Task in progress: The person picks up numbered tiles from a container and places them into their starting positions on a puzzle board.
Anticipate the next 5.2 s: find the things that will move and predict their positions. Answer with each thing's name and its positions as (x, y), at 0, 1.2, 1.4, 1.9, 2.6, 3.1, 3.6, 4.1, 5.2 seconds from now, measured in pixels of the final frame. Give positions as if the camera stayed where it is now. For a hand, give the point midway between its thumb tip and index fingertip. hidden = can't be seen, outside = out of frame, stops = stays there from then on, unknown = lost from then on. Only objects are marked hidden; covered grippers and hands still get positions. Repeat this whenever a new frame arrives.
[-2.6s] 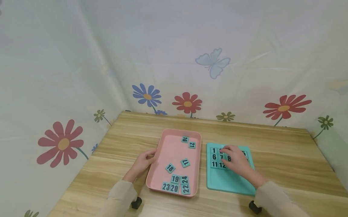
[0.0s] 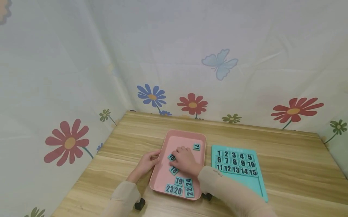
teal number 16 tile: (172, 158) (194, 157) (203, 159) (220, 168) (220, 175) stops
right hand: (168, 158) (190, 156) (199, 157) (215, 166) (215, 173) (209, 167) (192, 159) (184, 163) (186, 162)

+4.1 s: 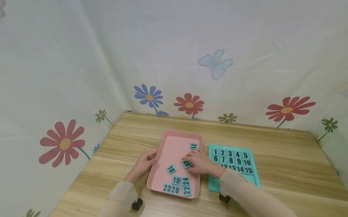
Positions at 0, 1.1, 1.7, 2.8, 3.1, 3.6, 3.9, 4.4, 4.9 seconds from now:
teal number 17 tile: (186, 164) (188, 162) (210, 154) (225, 174) stops
right hand: (181, 163) (183, 161) (204, 153) (219, 173) (218, 173) (205, 161) (193, 164) (178, 173) (169, 171)

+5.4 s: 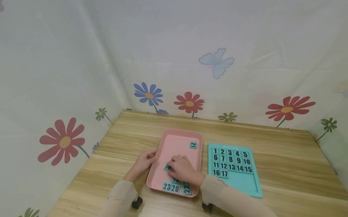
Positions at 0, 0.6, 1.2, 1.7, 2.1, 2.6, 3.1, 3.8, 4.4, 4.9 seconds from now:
teal number 18 tile: (168, 168) (171, 164) (198, 156) (221, 161) (231, 170) (233, 174) stops
right hand: (164, 167) (168, 162) (194, 155) (216, 160) (226, 168) (228, 172) (226, 172) (195, 165) (174, 174) (169, 181)

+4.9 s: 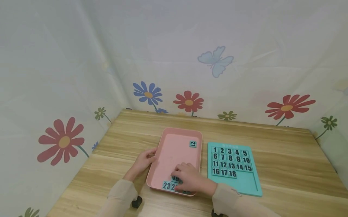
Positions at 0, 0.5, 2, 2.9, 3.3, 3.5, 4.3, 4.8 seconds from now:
teal number 19 tile: (176, 178) (176, 175) (206, 161) (235, 167) (243, 173) (242, 175) stops
right hand: (169, 180) (170, 174) (201, 160) (229, 166) (236, 170) (236, 172) (218, 166) (195, 167)

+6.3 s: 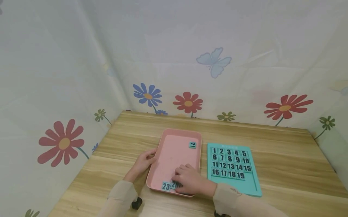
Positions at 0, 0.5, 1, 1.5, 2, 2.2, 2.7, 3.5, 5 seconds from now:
teal number 20 tile: (175, 185) (177, 181) (177, 181) (180, 174) (197, 165) (206, 163) (226, 160) (248, 165) (249, 176)
right hand: (170, 183) (172, 179) (172, 179) (176, 171) (193, 164) (201, 161) (221, 159) (243, 164) (241, 173)

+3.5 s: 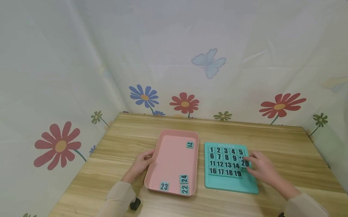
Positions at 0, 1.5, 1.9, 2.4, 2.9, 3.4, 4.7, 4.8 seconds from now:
teal number 20 tile: (245, 163) (246, 174) stops
right hand: (239, 162) (238, 171) (225, 166) (207, 163) (192, 160) (185, 146) stops

